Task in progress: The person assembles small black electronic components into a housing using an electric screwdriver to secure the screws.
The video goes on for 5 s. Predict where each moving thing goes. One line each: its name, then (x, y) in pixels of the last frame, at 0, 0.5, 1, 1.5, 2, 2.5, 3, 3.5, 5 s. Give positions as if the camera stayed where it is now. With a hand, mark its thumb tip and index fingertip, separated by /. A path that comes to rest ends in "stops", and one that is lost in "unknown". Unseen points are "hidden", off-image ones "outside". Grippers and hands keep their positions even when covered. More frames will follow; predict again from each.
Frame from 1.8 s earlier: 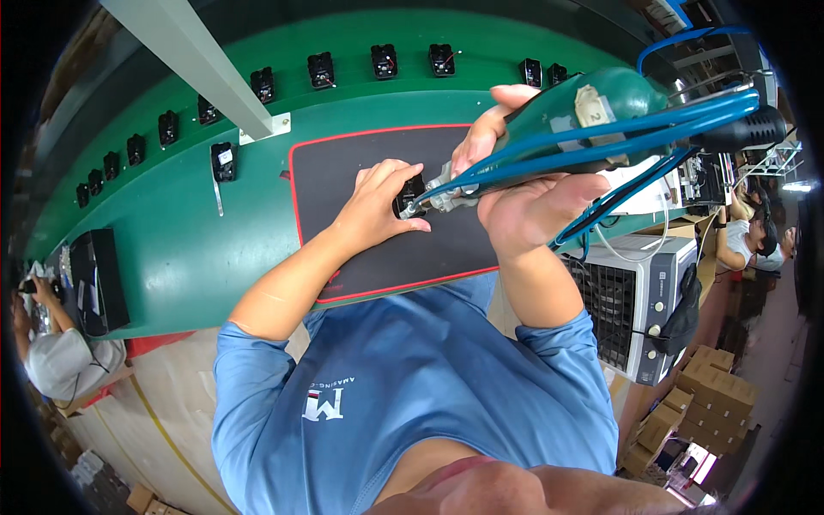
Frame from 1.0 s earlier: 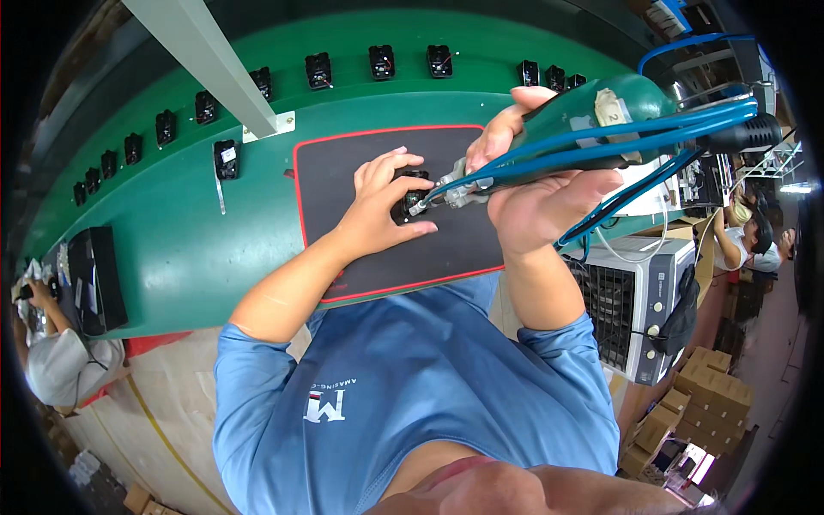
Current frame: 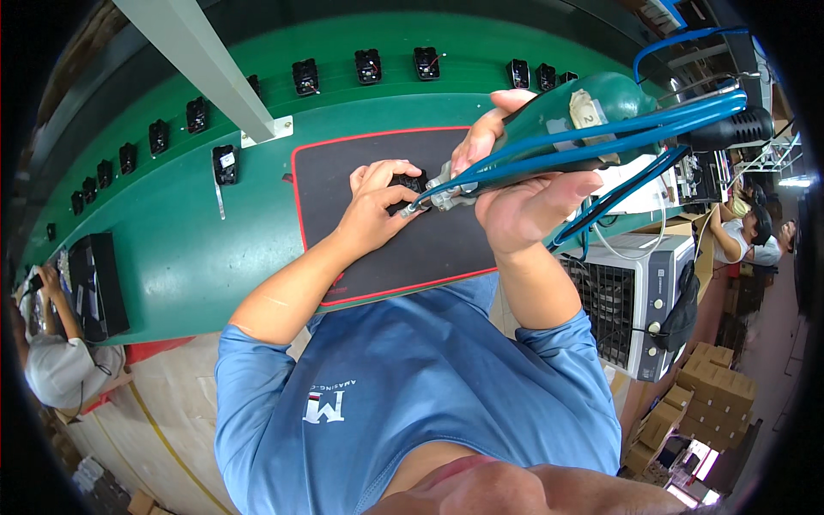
green electric screwdriver: (569, 129) (566, 128) (554, 138) (541, 137) (530, 126) (524, 126) (631, 112) (595, 200) (600, 213)
small black plastic housing: (407, 191) (414, 189) (414, 195) (413, 194) (414, 203) (413, 203) (412, 197) (445, 71) (418, 65)
small black plastic housing: (518, 73) (518, 73) (518, 73) (518, 73) (518, 73) (518, 73) (518, 73) (518, 73) (554, 65)
left hand: (419, 213)/(414, 204) (427, 234)/(420, 157) (428, 225)/(421, 167) (428, 225)/(421, 170) (427, 228)/(423, 172) (429, 228)/(421, 169) (424, 226)/(419, 170) (451, 91)/(447, 52) (499, 89)/(478, 57)
right hand: (618, 197)/(491, 89) (613, 194)/(492, 90) (592, 199)/(485, 106) (586, 194)/(475, 112) (578, 189)/(459, 100) (569, 187)/(458, 103) (678, 190)/(545, 53) (609, 245)/(551, 167) (605, 250)/(565, 188)

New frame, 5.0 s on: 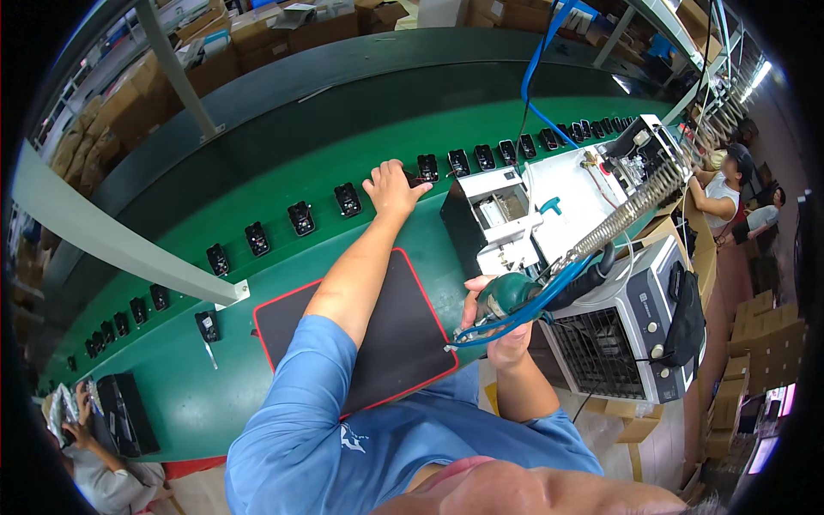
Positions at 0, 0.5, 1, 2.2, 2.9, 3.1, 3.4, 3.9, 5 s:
green electric screwdriver: (511, 299) (453, 258) (381, 297) (381, 309) (369, 292) (362, 295) (366, 303) (479, 291) (476, 273)
small black plastic housing: (403, 182) (329, 348) (315, 361) (318, 358) (327, 359) (328, 358) (329, 354) (340, 314) (338, 202)
small black plastic housing: (427, 167) (427, 167) (427, 167) (427, 167) (427, 167) (427, 167) (427, 167) (427, 167) (360, 292)
left hand: (426, 188)/(397, 165) (358, 348)/(351, 296) (376, 355)/(361, 314) (375, 354)/(360, 308) (377, 358)/(360, 312) (377, 359)/(360, 313) (375, 359)/(361, 313) (376, 320)/(362, 267) (378, 316)/(361, 264)
right hand: (519, 338)/(474, 285) (479, 309)/(405, 238) (415, 354)/(338, 272) (401, 362)/(337, 289) (416, 341)/(327, 268) (400, 350)/(323, 272) (407, 344)/(328, 284) (526, 333)/(423, 268) (498, 317)/(438, 254)

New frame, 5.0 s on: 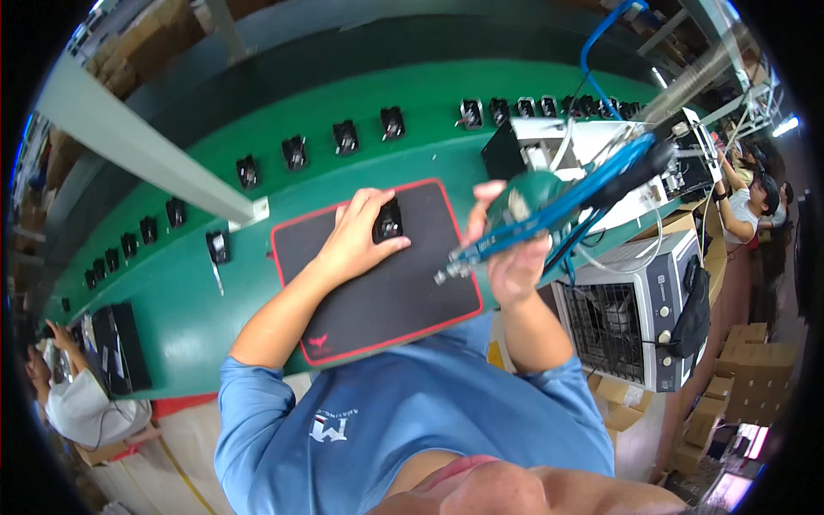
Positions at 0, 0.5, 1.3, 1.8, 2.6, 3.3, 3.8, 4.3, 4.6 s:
green electric screwdriver: (528, 209) (458, 200) (465, 200) (459, 197) (432, 198) (583, 155) (554, 234) (558, 231) (535, 217)
small black plastic housing: (388, 220) (374, 264) (376, 264) (376, 263) (377, 269) (380, 256) (398, 123) (377, 120) (377, 120)
small black plastic housing: (471, 113) (471, 113) (471, 113) (471, 113) (471, 113) (471, 113) (471, 113) (444, 113) (436, 125)
left hand: (401, 248)/(392, 192) (401, 288)/(389, 234) (403, 286)/(390, 234) (404, 286)/(391, 232) (404, 287)/(392, 236) (401, 277)/(391, 222) (405, 138)/(399, 99) (448, 140)/(441, 100) (446, 147)/(438, 109)
right hand: (550, 255)/(486, 186) (505, 265)/(399, 173) (508, 262)/(408, 175) (499, 260)/(402, 181) (471, 263)/(378, 179) (655, 243)/(493, 85) (579, 284)/(513, 202) (575, 272)/(520, 208) (560, 265)/(493, 193)

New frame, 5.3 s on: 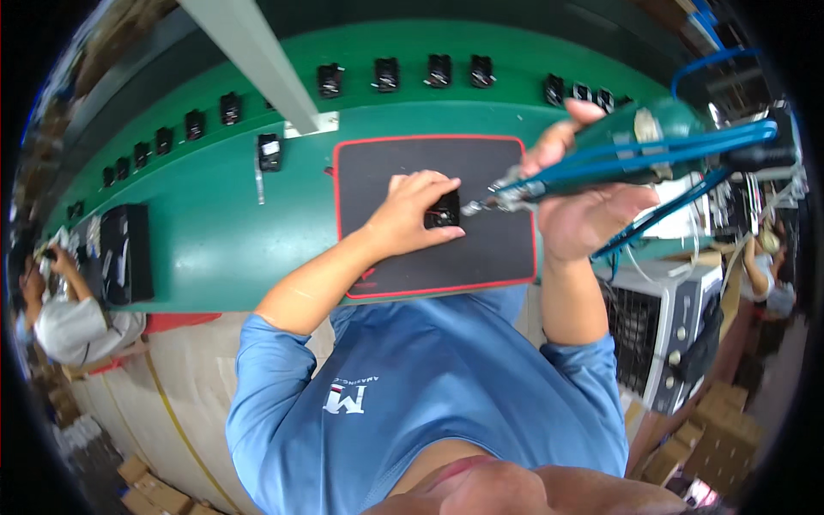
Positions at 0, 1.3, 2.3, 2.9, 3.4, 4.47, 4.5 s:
green electric screwdriver: (624, 145) (695, 117) (631, 130) (654, 104) (648, 108) (620, 87) (616, 88)
left hand: (453, 235)/(456, 185) (464, 235)/(471, 181) (466, 244)/(475, 166) (614, 216)/(625, 149) (615, 224)/(620, 157) (591, 201)/(595, 135) (593, 200)/(596, 133)
right hand: (663, 213)/(574, 100) (772, 201)/(666, 43) (685, 194)/(563, 79) (523, 201)/(543, 193) (529, 198)/(542, 194) (516, 187)/(524, 184) (515, 182)/(523, 179)

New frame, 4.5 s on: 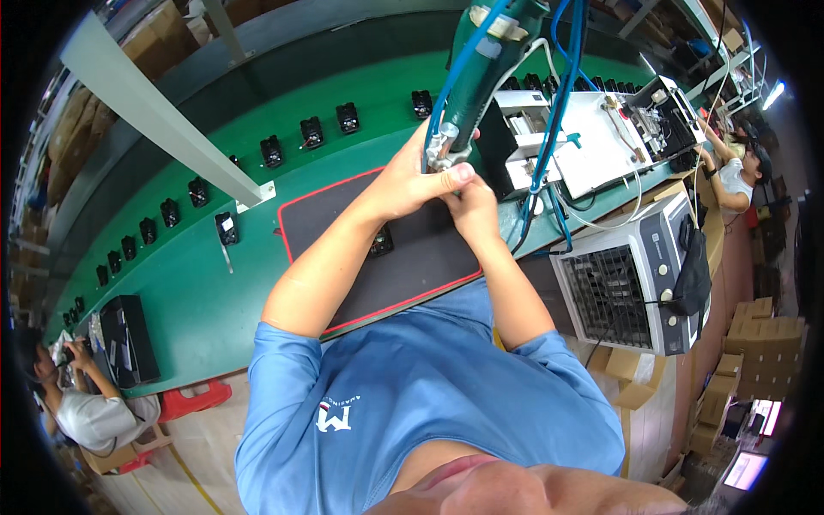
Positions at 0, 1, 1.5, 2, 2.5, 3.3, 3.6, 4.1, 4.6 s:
green electric screwdriver: (484, 67) (492, 75) (492, 72) (498, 84) (496, 87) (441, 143) (438, 145) (433, 150) (443, 108)
left hand: (475, 172)/(472, 115) (473, 188)/(469, 128) (471, 189)/(467, 125) (468, 195)/(473, 140) (401, 260)/(401, 165) (394, 258)/(382, 206) stops
right hand: (438, 190)/(444, 185) (426, 207)/(426, 202) (425, 207)/(422, 197) (431, 211)/(432, 199) (546, 91)/(477, 48) (502, 180)/(388, 135) (487, 181)/(385, 144) (483, 185)/(386, 151) (517, 150)/(386, 94)

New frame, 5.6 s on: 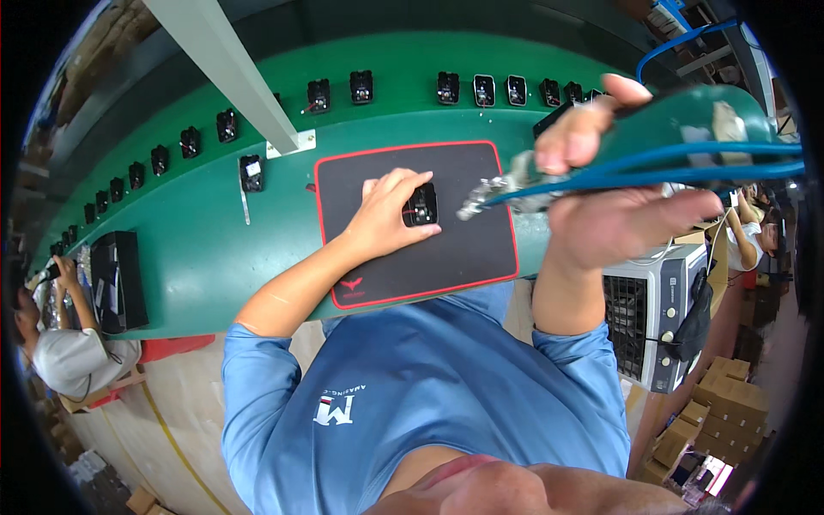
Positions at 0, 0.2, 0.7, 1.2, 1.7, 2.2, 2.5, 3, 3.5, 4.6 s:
green electric screwdriver: (669, 142) (621, 158) (601, 173) (584, 161) (612, 120) (543, 148) (536, 151) (596, 130) (524, 147) (558, 120)
small black plastic housing: (420, 205) (402, 108) (375, 87) stops
small black plastic housing: (448, 88) (448, 88) (446, 87) (429, 144) (424, 216) (427, 214) (426, 214) (428, 217) stops
left hand: (432, 235)/(430, 178) (410, 129)/(407, 84) (427, 122)/(434, 72) (420, 176)/(416, 127) (438, 243)/(433, 186) stops
right hand: (717, 237)/(608, 73) (657, 208)/(569, 123) (621, 213)/(561, 151) (603, 204)/(532, 141) (661, 173)/(547, 86) (580, 199)/(486, 126) (570, 202)/(481, 133) (642, 209)/(511, 90) (564, 201)/(460, 129) (596, 172)/(499, 100)

